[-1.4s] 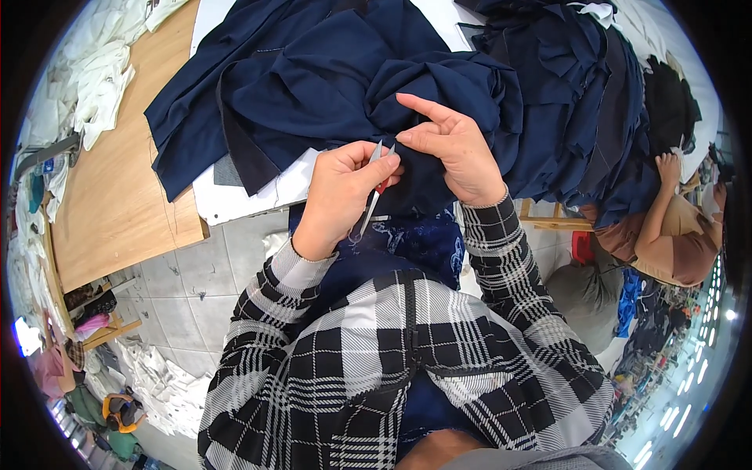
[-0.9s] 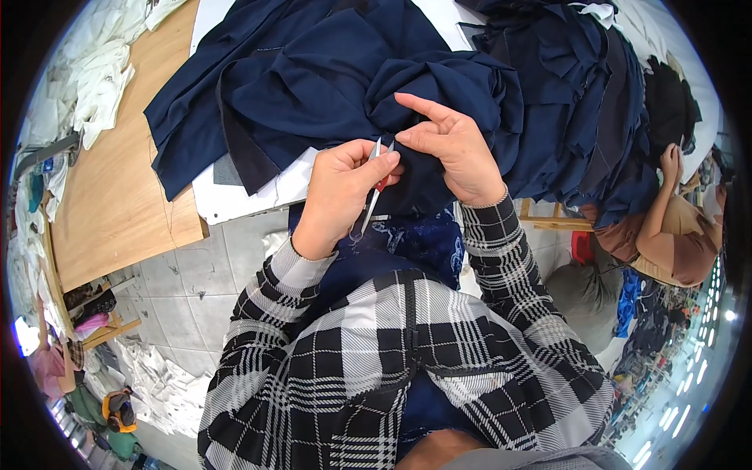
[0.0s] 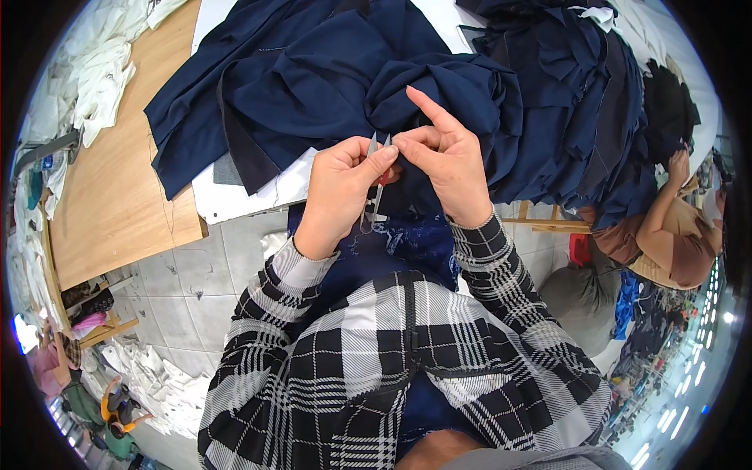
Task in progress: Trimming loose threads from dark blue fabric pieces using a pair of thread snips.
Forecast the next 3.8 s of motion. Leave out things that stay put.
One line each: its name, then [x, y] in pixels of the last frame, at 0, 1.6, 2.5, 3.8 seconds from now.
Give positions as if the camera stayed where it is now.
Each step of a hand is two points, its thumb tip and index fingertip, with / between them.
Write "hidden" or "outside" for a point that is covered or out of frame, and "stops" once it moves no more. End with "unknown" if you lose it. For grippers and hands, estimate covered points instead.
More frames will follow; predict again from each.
right hand: [403, 142]/[409, 95] [413, 129]/[419, 86] stops

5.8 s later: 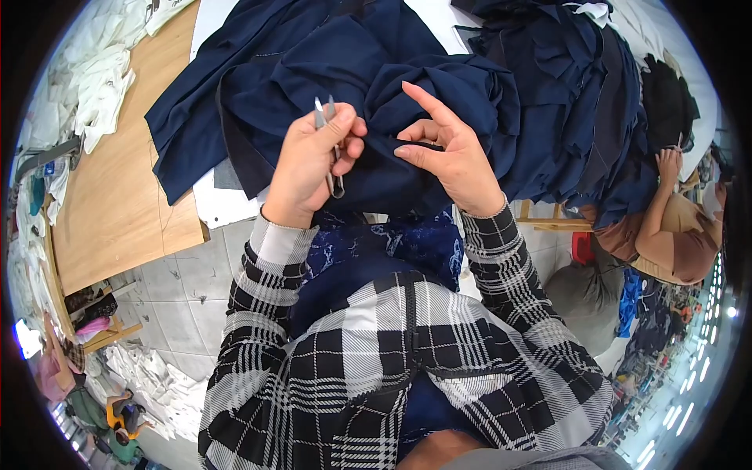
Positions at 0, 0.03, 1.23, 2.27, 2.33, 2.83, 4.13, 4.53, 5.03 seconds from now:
metal thread snips with red grip: [330, 147] [325, 144] [357, 134] [372, 144] [372, 144] [372, 144] [364, 140] [330, 136] [393, 156]
left hand: [347, 106]/[355, 120] [341, 104]/[350, 119] [382, 131]/[382, 144] [391, 156]/[370, 134] [391, 156]/[370, 134] [391, 155]/[372, 135] [392, 133]/[393, 142] [350, 101]/[364, 120] [394, 154]/[387, 148]
right hand: [401, 153]/[405, 89] [401, 152]/[405, 89] [406, 149]/[392, 124] [411, 138]/[393, 114] unknown

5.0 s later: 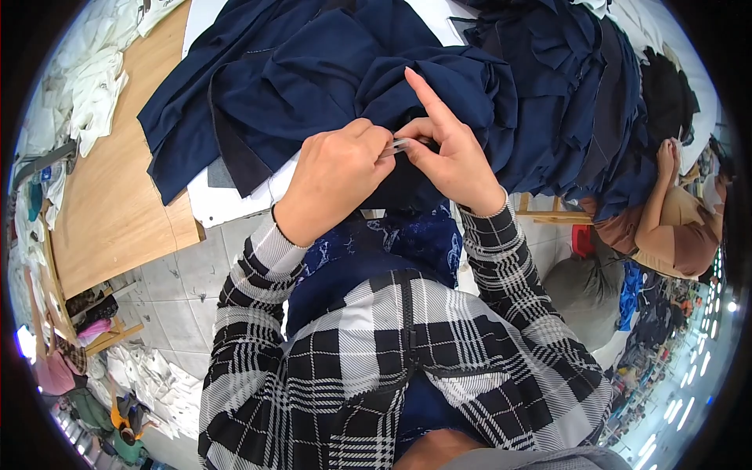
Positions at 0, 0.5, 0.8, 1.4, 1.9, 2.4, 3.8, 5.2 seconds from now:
metal thread snips with red grip: [385, 150] [357, 128] [355, 131] [361, 133] [337, 133] [349, 101] [362, 123] [354, 132]
left hand: [387, 148]/[380, 143] [388, 140]/[387, 141] [387, 134]/[387, 136] [388, 132]/[384, 128] [363, 111]/[369, 117] [382, 103]/[381, 102] [398, 137]/[397, 126] [377, 104]/[383, 124]
right hand: [406, 145]/[413, 73] [406, 144]/[413, 72] [405, 140]/[410, 71] [412, 134]/[419, 73] [417, 134]/[423, 74] [411, 144]/[393, 134] [412, 138]/[425, 64] [415, 140]/[422, 82]

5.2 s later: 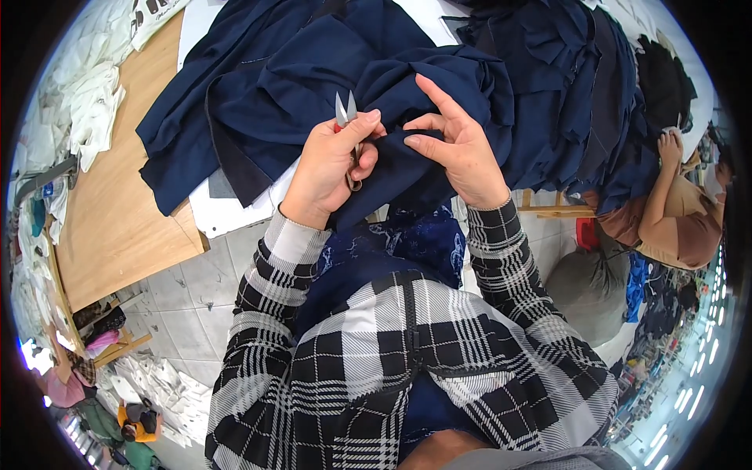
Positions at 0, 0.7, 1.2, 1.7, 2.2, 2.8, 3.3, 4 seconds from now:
metal thread snips with red grip: [350, 139] [359, 133] [365, 139] [374, 128] [396, 149] [394, 140] [352, 114] [347, 125]
dark blue fabric garment: [395, 108] [398, 104] [406, 104] stops
left hand: [371, 110]/[379, 129] [395, 130]/[394, 135] [406, 144]/[400, 129] [406, 132]/[401, 134] [402, 148]/[402, 135] [401, 145]/[399, 137] [396, 130]/[395, 133] [386, 134]/[385, 134]
right hand: [410, 144]/[415, 85] [422, 142]/[428, 126] [426, 140]/[416, 137] [420, 140]/[413, 135] [422, 141]/[416, 138] [420, 151]/[419, 142] [423, 145]/[419, 139] [423, 137]/[419, 136]

